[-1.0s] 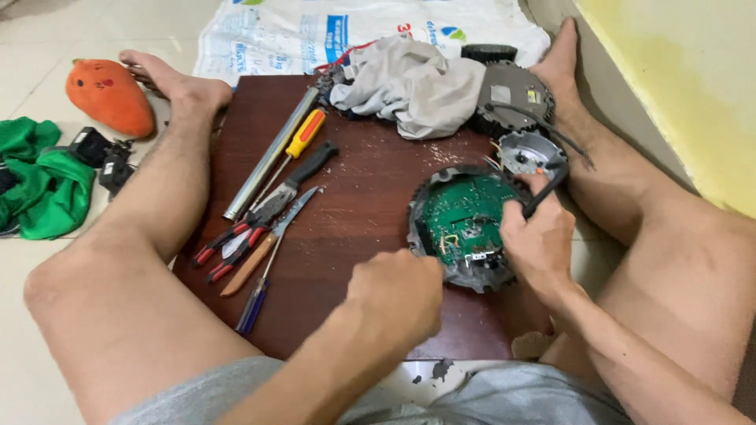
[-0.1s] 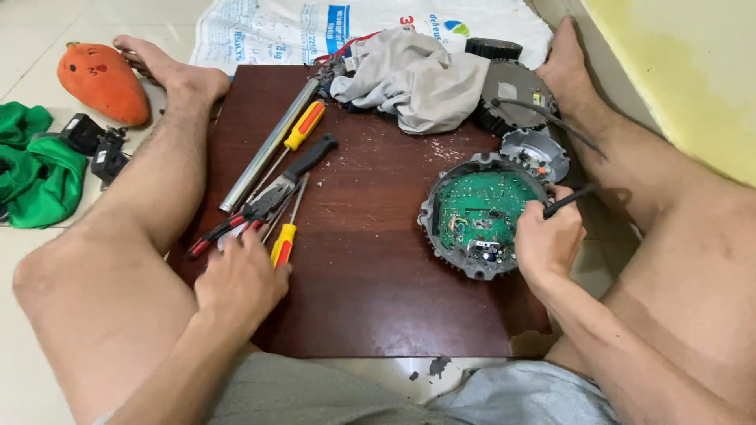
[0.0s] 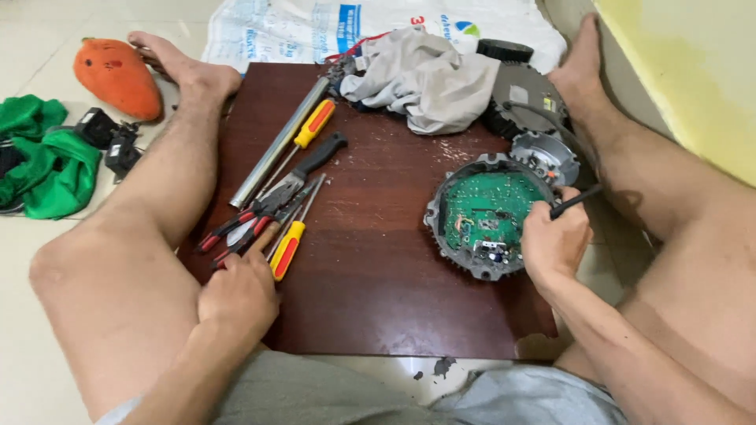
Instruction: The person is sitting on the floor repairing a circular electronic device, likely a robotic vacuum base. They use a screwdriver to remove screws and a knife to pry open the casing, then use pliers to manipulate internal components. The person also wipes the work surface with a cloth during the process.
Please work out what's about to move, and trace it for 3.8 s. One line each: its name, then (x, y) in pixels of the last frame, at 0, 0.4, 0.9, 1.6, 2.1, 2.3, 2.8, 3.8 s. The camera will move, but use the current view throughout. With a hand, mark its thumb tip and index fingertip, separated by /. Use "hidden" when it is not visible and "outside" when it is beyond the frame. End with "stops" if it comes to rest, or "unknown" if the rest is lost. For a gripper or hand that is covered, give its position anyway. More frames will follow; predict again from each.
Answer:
round metal housing with green circuit board: (490, 216) (488, 218) (487, 219) (492, 225) (480, 234) (480, 229) (488, 218) (481, 222)
blue-handled screwdriver: (270, 250) (258, 242) (429, 286) (448, 286) (463, 286) (463, 286) (441, 281) (425, 256)
left hand: (275, 296)/(252, 265) (244, 272)/(237, 258) (400, 294)/(412, 290) (448, 315)/(460, 319) (407, 292)/(441, 300) (417, 335)/(422, 318) (414, 295)/(422, 286) (402, 284)/(403, 270)
right hand: (548, 209)/(549, 195) (542, 208)/(545, 186) (540, 206)/(538, 182) (543, 211)/(540, 186) (529, 221)/(523, 205) (534, 223)/(537, 203) (525, 219)/(539, 215) (505, 348)/(516, 334)

